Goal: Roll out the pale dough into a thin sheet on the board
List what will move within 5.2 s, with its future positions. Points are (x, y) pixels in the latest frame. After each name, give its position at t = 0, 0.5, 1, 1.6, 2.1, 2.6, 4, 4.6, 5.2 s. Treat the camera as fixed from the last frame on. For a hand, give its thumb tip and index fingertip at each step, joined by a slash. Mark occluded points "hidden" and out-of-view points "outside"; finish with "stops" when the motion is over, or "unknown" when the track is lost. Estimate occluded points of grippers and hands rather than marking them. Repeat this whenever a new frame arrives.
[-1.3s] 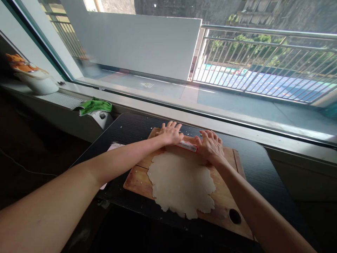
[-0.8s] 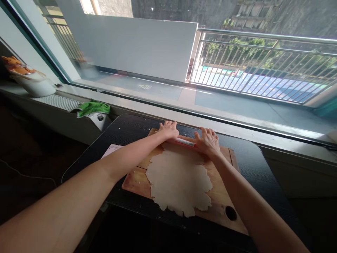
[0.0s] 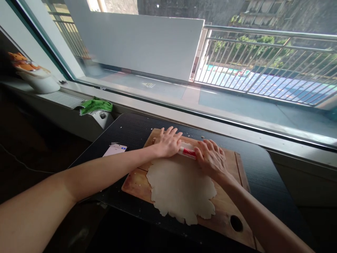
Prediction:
wooden rolling pin with red label: (191, 153) (191, 150) (191, 147) (191, 143) (188, 159) (191, 142) hidden (206, 150) (207, 154)
pale dough sheet: (182, 187) (182, 187) (182, 187) (182, 187) (182, 187) (182, 181) (171, 173) (171, 163) (174, 168)
left hand: (181, 138)/(182, 131) (180, 135)/(182, 129) (183, 133)/(184, 126) (184, 123)/(183, 115) (173, 148)/(176, 137) (154, 159)/(149, 156) (160, 143)/(160, 141) (186, 184)/(190, 167) (188, 204)/(193, 181)
right hand: (196, 145)/(197, 140) (196, 143)/(197, 138) (197, 140)/(199, 134) (200, 129)/(204, 124) (199, 159)/(200, 149) (197, 152)/(196, 142) unknown

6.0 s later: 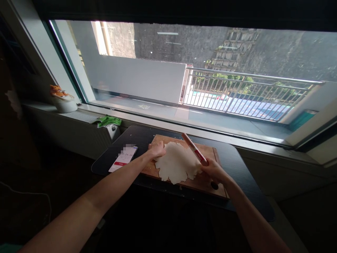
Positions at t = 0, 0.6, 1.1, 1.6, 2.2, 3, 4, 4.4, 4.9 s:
wooden rolling pin with red label: (201, 158) (189, 156) (190, 159) (191, 155) (191, 151) (192, 154) (191, 150) (190, 154) (189, 158)
pale dough sheet: (177, 162) (168, 160) stops
left hand: (165, 152)/(163, 150) (165, 139)/(167, 136) (176, 147)/(176, 147) (178, 144)/(180, 140) (177, 139)/(177, 134) (178, 145)/(181, 141) (177, 138)/(178, 134) (176, 143)/(178, 139) (174, 153)/(176, 148)
right hand: (198, 167)/(200, 164) (197, 162)/(197, 164) (190, 151)/(190, 151) (189, 148)/(190, 146) (191, 142)/(192, 138) (188, 146)/(188, 142) (189, 140)/(190, 136) (185, 146)/(186, 141) (185, 153)/(186, 147)

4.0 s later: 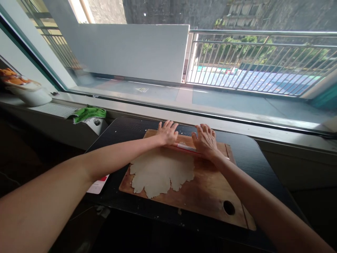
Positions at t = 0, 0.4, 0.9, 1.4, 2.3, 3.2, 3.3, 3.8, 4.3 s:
wooden rolling pin with red label: (195, 150) (193, 156) (191, 166) (200, 165) (217, 164) (217, 156) (218, 167) (210, 161) (207, 166)
left hand: (176, 133)/(178, 126) (175, 140)/(178, 134) (172, 155)/(175, 147) (179, 159)/(178, 153) (200, 149)/(199, 138) (198, 138)/(196, 130) (198, 149)/(198, 140) (170, 134)/(172, 130) (147, 159)/(149, 148)
right hand: (193, 134)/(194, 128) (187, 144)/(188, 136) (186, 155)/(188, 146) (210, 148)/(210, 152) (214, 149)/(214, 144) (213, 142)/(215, 137) (212, 152)/(212, 144) (217, 148)/(215, 143) (175, 146)/(178, 138)

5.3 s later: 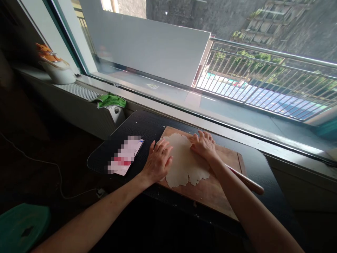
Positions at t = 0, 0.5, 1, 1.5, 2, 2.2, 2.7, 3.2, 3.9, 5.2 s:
pale dough sheet: (183, 161) (182, 161) (181, 161) (180, 161) (181, 161) (182, 161) (178, 160) (184, 160) (180, 158) (187, 153)
left hand: (171, 156)/(174, 149) (171, 156)/(174, 150) (171, 157)/(174, 156) (171, 157)/(174, 157) (172, 158)/(174, 157) (172, 158)/(174, 157) (172, 157)/(174, 157) (171, 156)/(172, 157) (175, 139)/(174, 133) (187, 173)/(194, 166)
right hand: (195, 136)/(197, 132) (192, 137)/(193, 132) (188, 139)/(189, 133) (189, 133)/(190, 129) (189, 132)/(189, 128) (190, 132)/(190, 128) (182, 133)/(183, 128) unknown

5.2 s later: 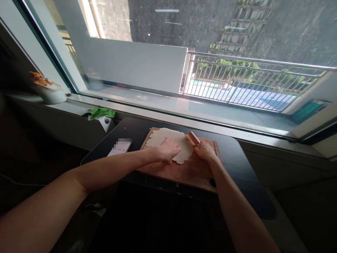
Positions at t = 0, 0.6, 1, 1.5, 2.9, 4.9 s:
wooden rolling pin with red label: (204, 153) (203, 151) (209, 164) (208, 161) (208, 161) (200, 156)
pale dough sheet: (169, 145) (167, 145) (161, 150) (163, 149) (163, 150) (166, 151)
left hand: (170, 162)/(176, 156) (170, 153)/(171, 157) (158, 161)/(161, 163) (158, 156)/(160, 154) (158, 155)/(160, 154) (174, 143)/(175, 145)
right hand: (195, 146)/(198, 144) (195, 146)/(198, 144) (198, 163)/(194, 161) (178, 137)/(179, 136) (179, 136)/(182, 135) (197, 131)/(195, 132)

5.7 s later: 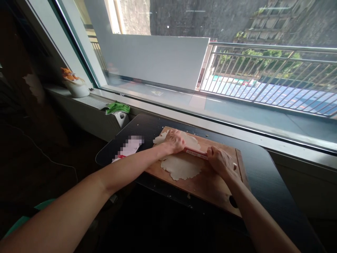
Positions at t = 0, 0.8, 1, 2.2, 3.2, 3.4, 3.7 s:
wooden rolling pin with red label: (203, 155) (204, 151) (206, 159) (204, 155) (203, 171) (204, 170) (203, 167)
right hand: (211, 149)/(210, 154) (208, 142)/(208, 140) (206, 154)/(205, 148) (204, 149)/(205, 143) (209, 173)/(204, 162) (210, 160)/(209, 151) (207, 159)/(207, 151)

